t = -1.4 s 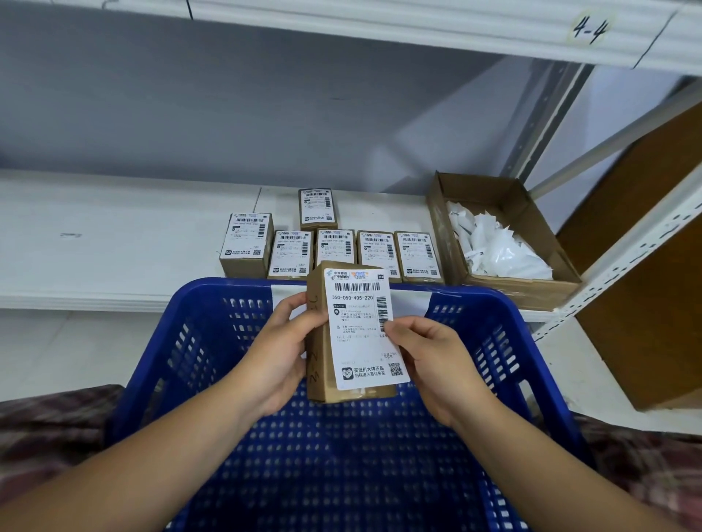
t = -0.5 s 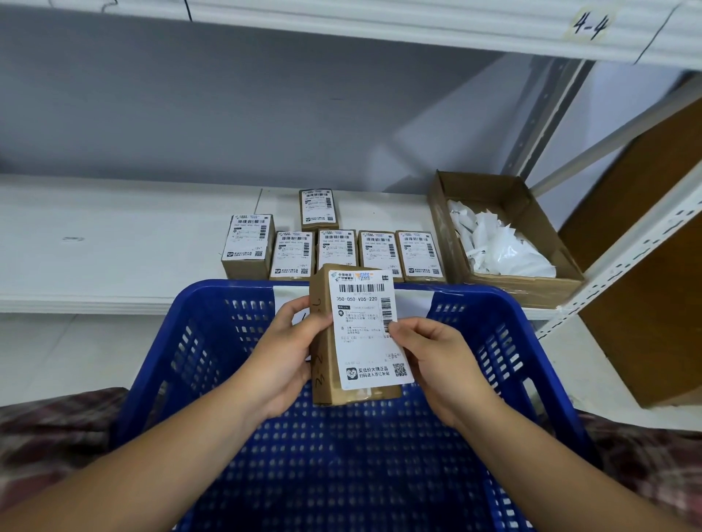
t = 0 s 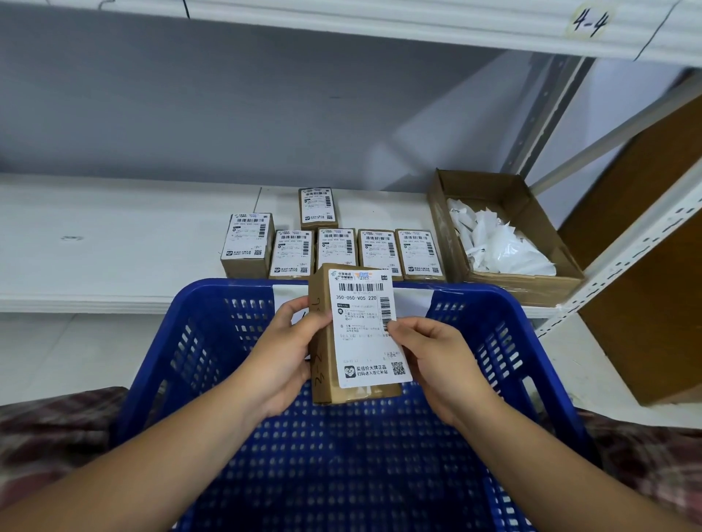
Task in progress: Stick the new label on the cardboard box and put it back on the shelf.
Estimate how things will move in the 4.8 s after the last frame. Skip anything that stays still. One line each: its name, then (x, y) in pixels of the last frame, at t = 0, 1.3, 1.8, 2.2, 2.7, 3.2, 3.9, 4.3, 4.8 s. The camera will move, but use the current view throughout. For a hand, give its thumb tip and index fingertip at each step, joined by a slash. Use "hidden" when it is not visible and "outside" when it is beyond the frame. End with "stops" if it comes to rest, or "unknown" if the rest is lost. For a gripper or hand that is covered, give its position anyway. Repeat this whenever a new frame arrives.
white shipping label: (367, 327) (366, 329) (354, 320) (363, 328) (361, 327) (364, 321) (361, 313) (370, 294) (364, 199)
small cardboard box: (352, 333) (355, 335) (351, 332) (363, 338) (362, 340) (363, 333) (361, 322) (368, 302) (363, 210)
left hand: (333, 308)/(328, 294) (347, 324)/(328, 287) (333, 315)/(323, 293) (344, 325)/(345, 300) (338, 320)/(349, 308) (371, 376)/(360, 300) (358, 330)/(333, 292) (357, 295)/(358, 285) (337, 215)/(342, 210)
right hand: (390, 327)/(378, 334) (384, 323)/(380, 326) (386, 318)/(398, 282) (379, 333)/(367, 304) (371, 385)/(374, 280) (367, 382)/(392, 267) (367, 347)/(391, 272) (337, 347)/(384, 271) (356, 238)/(372, 201)

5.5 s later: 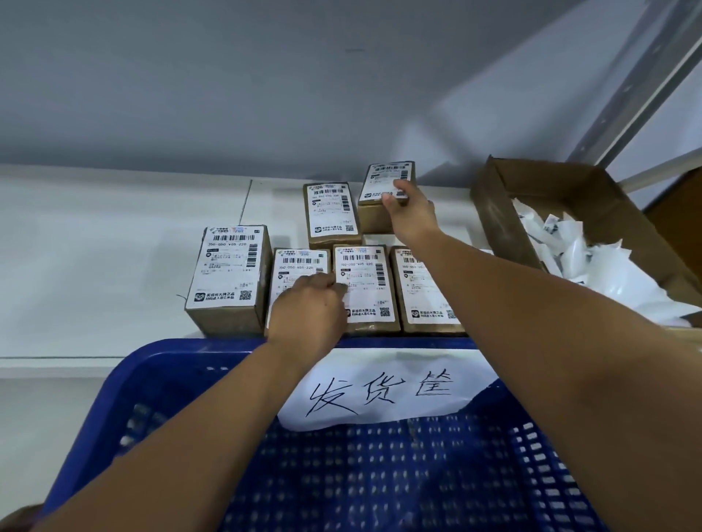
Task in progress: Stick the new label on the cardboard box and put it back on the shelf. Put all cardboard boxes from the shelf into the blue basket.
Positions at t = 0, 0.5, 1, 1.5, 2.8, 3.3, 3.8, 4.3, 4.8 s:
white shipping label: (387, 182) (370, 201) stops
small cardboard box: (386, 196) (370, 209) (376, 212) stops
small cardboard box: (230, 280) (230, 280) (232, 260) (222, 270) (226, 455) (267, 508) (250, 484) (228, 452) (226, 450)
small cardboard box: (297, 285) (297, 285) (296, 286) (296, 281) (356, 409) (377, 494) (343, 481) (310, 472) (291, 455)
left hand: (331, 307)/(339, 291) (327, 302)/(332, 285) (263, 280)/(246, 253) (259, 284)/(211, 255) (285, 483)/(203, 414) (297, 519)/(246, 460) (281, 509)/(238, 454) (250, 478)/(216, 434) (243, 472)/(231, 433)
right hand: (389, 191)/(398, 179) (392, 233)/(383, 206) (309, 286)/(306, 249) (259, 314)/(293, 276) (308, 481)/(357, 376) outside/(379, 470) (323, 524)/(338, 462) (287, 509)/(306, 455) (264, 493)/(289, 438)

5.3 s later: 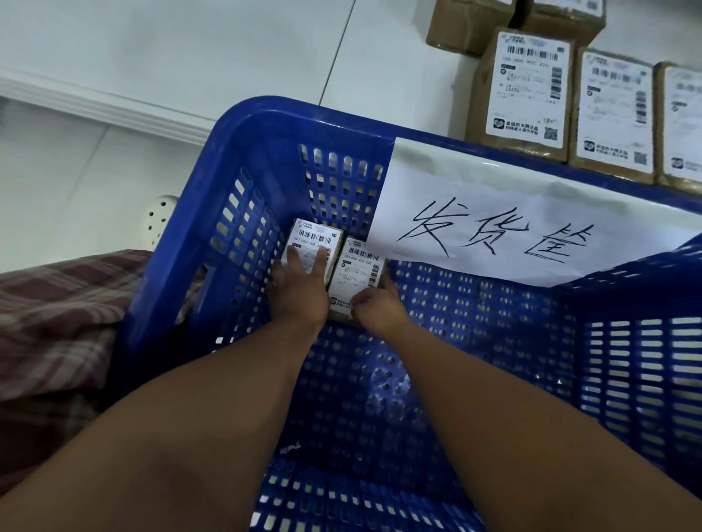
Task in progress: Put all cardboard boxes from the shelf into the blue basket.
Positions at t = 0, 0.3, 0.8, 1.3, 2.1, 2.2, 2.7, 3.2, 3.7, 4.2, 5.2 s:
small cardboard box: (310, 255) (305, 256) (317, 270) stops
small cardboard box: (356, 281) (353, 282) (378, 303) stops
small cardboard box: (522, 95) (522, 95) (522, 95) (522, 95) (525, 90) (525, 89) (503, 92) outside (614, 34) (492, 315) (413, 302)
small cardboard box: (614, 114) (614, 114) (614, 114) (614, 114) (615, 106) (615, 106) (611, 107) (612, 81) outside (618, 336) (480, 333)
left hand: (319, 286)/(320, 243) (328, 283)/(310, 241) (408, 224)/(410, 190) (542, 145)/(534, 100) (569, 123)/(511, 86) (570, 126)/(512, 71) (534, 142)/(500, 78) (592, 64)/outside (641, 130)/outside (537, 374)/(468, 283) (434, 334)/(405, 289)
right hand: (354, 311)/(351, 301) (360, 313)/(365, 290) (487, 253)/(476, 244) (622, 172)/(630, 122) (596, 128)/(617, 109) (588, 126)/(616, 109) (561, 143)/(613, 114) (540, 119)/(629, 85) (646, 153)/outside (547, 383)/(656, 331) (455, 366)/(494, 328)

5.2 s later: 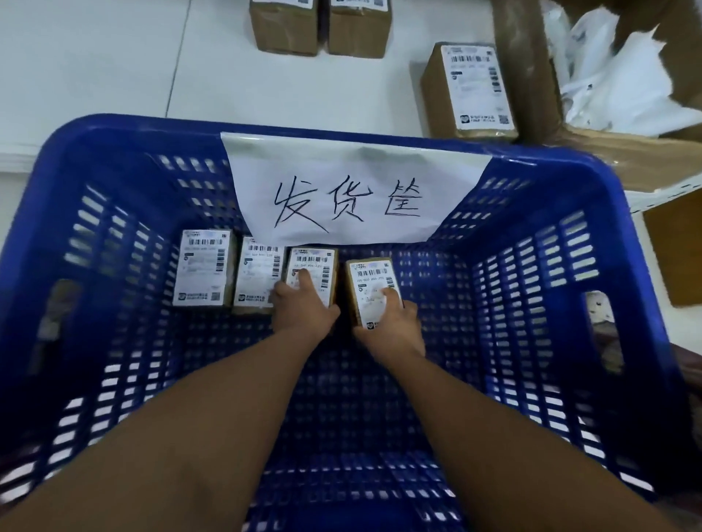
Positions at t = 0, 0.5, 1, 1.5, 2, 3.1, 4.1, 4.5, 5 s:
white shipping label: (360, 3) (360, 3) (360, 3) (360, 3) (360, 3) outside outside (472, 2) (432, 236)
small cardboard box: (359, 24) (359, 24) (359, 24) (359, 24) (359, 24) outside outside (483, 38) (447, 255)
small cardboard box: (373, 293) (361, 277) (354, 280) stops
small cardboard box: (468, 93) (468, 93) (468, 93) (468, 93) (468, 93) (455, 63) outside (622, 63) (549, 254)
left hand: (335, 304)/(303, 271) (333, 289)/(302, 260) (308, 297)/(299, 260) (337, 262)/(341, 259) (367, 154)/(366, 144) (382, 13)/outside outside (530, 71)/outside (478, 300)/(398, 197)
right hand: (356, 327)/(385, 286) (344, 307)/(372, 269) (342, 326)/(359, 273) (368, 272)/(368, 263) (451, 165)/(455, 140) (426, 77)/(475, 35) (494, 27)/outside (531, 107)/(670, 36) (483, 283)/(570, 229)

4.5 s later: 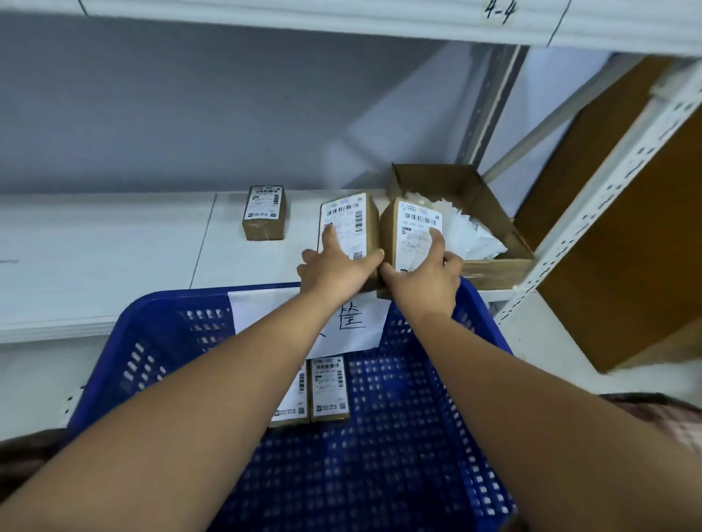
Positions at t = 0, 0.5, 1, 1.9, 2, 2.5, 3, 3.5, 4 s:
white shipping label: (343, 228) (354, 332) (349, 366) (365, 369) (363, 371) (363, 381) stops
small cardboard box: (351, 240) (363, 342) (356, 374) (368, 373) (366, 375) (364, 383) stops
small cardboard box: (411, 242) (420, 331) (416, 365) (412, 380) (408, 379) (401, 380) (399, 379) (406, 381) (406, 381)
left hand: (375, 249)/(329, 225) (390, 369)/(334, 314) (378, 390)/(333, 357) (390, 393)/(352, 359) (389, 391)/(352, 359) (361, 414)/(370, 387) (354, 416)/(370, 382) (350, 355)/(352, 340) (286, 275)/(283, 259)
right hand: (384, 262)/(434, 228) (394, 358)/(436, 318) (400, 392)/(428, 358) (393, 394)/(426, 376) (391, 394)/(420, 376) (384, 397)/(414, 373) (396, 408)/(402, 377) (375, 358)/(377, 334) (328, 276)/(323, 261)

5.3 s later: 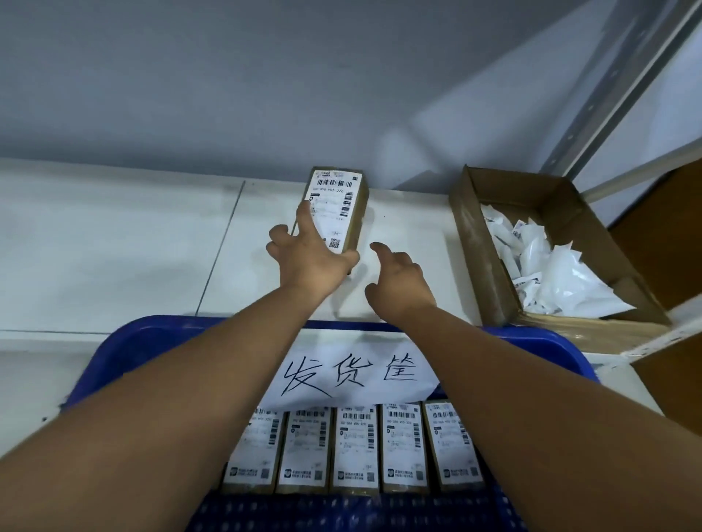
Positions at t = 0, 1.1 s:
small cardboard box: (332, 214) (257, 507)
left hand: (353, 252)/(305, 206) outside/(215, 500)
right hand: (376, 283)/(373, 240) outside

